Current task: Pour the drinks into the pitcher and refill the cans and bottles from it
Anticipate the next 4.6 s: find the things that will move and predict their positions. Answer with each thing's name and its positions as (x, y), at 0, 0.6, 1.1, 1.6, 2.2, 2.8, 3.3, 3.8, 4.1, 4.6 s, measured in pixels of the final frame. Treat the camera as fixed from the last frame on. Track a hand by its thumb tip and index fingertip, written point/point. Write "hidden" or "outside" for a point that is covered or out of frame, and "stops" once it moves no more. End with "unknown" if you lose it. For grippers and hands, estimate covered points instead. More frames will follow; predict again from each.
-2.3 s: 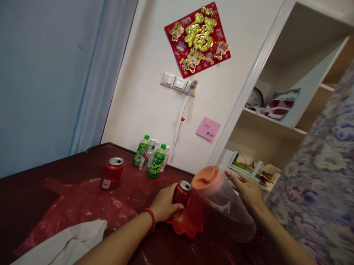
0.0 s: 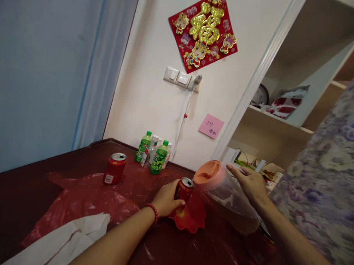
right hand: (228, 165)/(237, 179) (229, 165)/(237, 178) (229, 165)/(241, 179) (229, 164)/(244, 179) (229, 164)/(243, 179) (229, 164)/(242, 179) (229, 163)/(245, 177) (230, 162)/(240, 175) (231, 161)/(235, 171) (231, 161)/(237, 173)

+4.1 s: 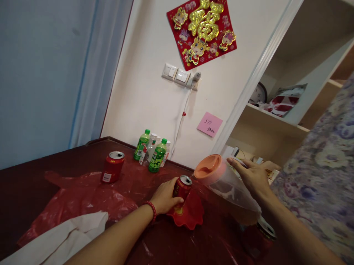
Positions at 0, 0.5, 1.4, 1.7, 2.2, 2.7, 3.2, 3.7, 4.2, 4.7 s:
right hand: (229, 159)/(233, 168) (229, 159)/(235, 170) (228, 159)/(240, 174) (228, 159)/(238, 172) (229, 159)/(235, 169) unknown

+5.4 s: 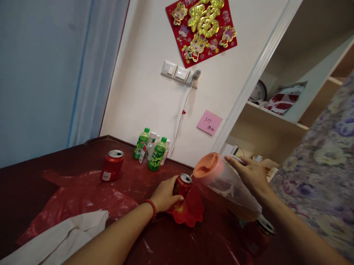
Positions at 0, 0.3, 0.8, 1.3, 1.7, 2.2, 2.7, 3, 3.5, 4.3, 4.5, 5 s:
clear plastic pitcher with orange lid: (226, 185) (226, 186) (225, 186) (225, 187) (224, 188) (219, 192) (216, 182) (210, 171) (205, 165) (209, 164) stops
right hand: (226, 157)/(242, 171) (226, 157)/(241, 171) (226, 158)/(239, 171) (225, 159)/(240, 173) (224, 160)/(241, 174) (227, 167)/(237, 181) (234, 165)/(238, 179) (231, 162)/(228, 172) (222, 164)/(217, 173) (188, 185)/(194, 169) (182, 192)/(189, 173) (182, 192)/(190, 173)

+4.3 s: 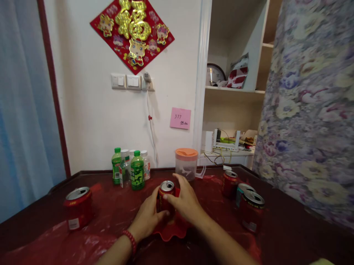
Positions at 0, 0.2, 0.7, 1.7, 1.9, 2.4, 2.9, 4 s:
red drink can: (166, 196) (167, 196) (169, 197) (195, 169) (211, 167) (215, 181) (212, 178) (212, 180)
left hand: (168, 210)/(166, 185) (165, 210)/(164, 187) (168, 210)/(167, 186) (165, 199)/(162, 183) (160, 192)/(157, 182) (160, 193)/(158, 185) (160, 194)/(159, 186) (159, 197)/(161, 191)
right hand: (167, 196)/(172, 175) (166, 206)/(169, 181) (164, 206)/(170, 180) (191, 168)/(197, 154) (207, 166)/(212, 153) (212, 184)/(213, 170) (210, 177)/(215, 168) (216, 180)/(213, 170)

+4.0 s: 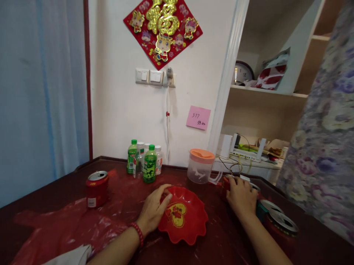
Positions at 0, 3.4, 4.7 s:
red drink can: (226, 188) (234, 185) (234, 185)
red drink can: (97, 189) (181, 203) (180, 200)
left hand: (170, 194)/(171, 187) (187, 208)/(180, 188) (181, 210)/(177, 185)
right hand: (232, 188)/(229, 177) (300, 151)/(308, 142) (222, 169)/(222, 167)

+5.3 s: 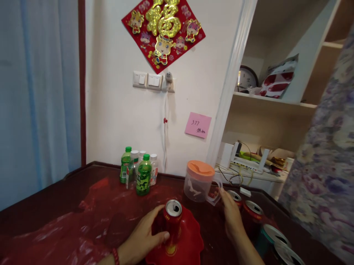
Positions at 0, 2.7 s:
clear plastic pitcher with orange lid: (199, 182) (222, 218)
right hand: (220, 188)/(215, 188) (222, 180)/(238, 195)

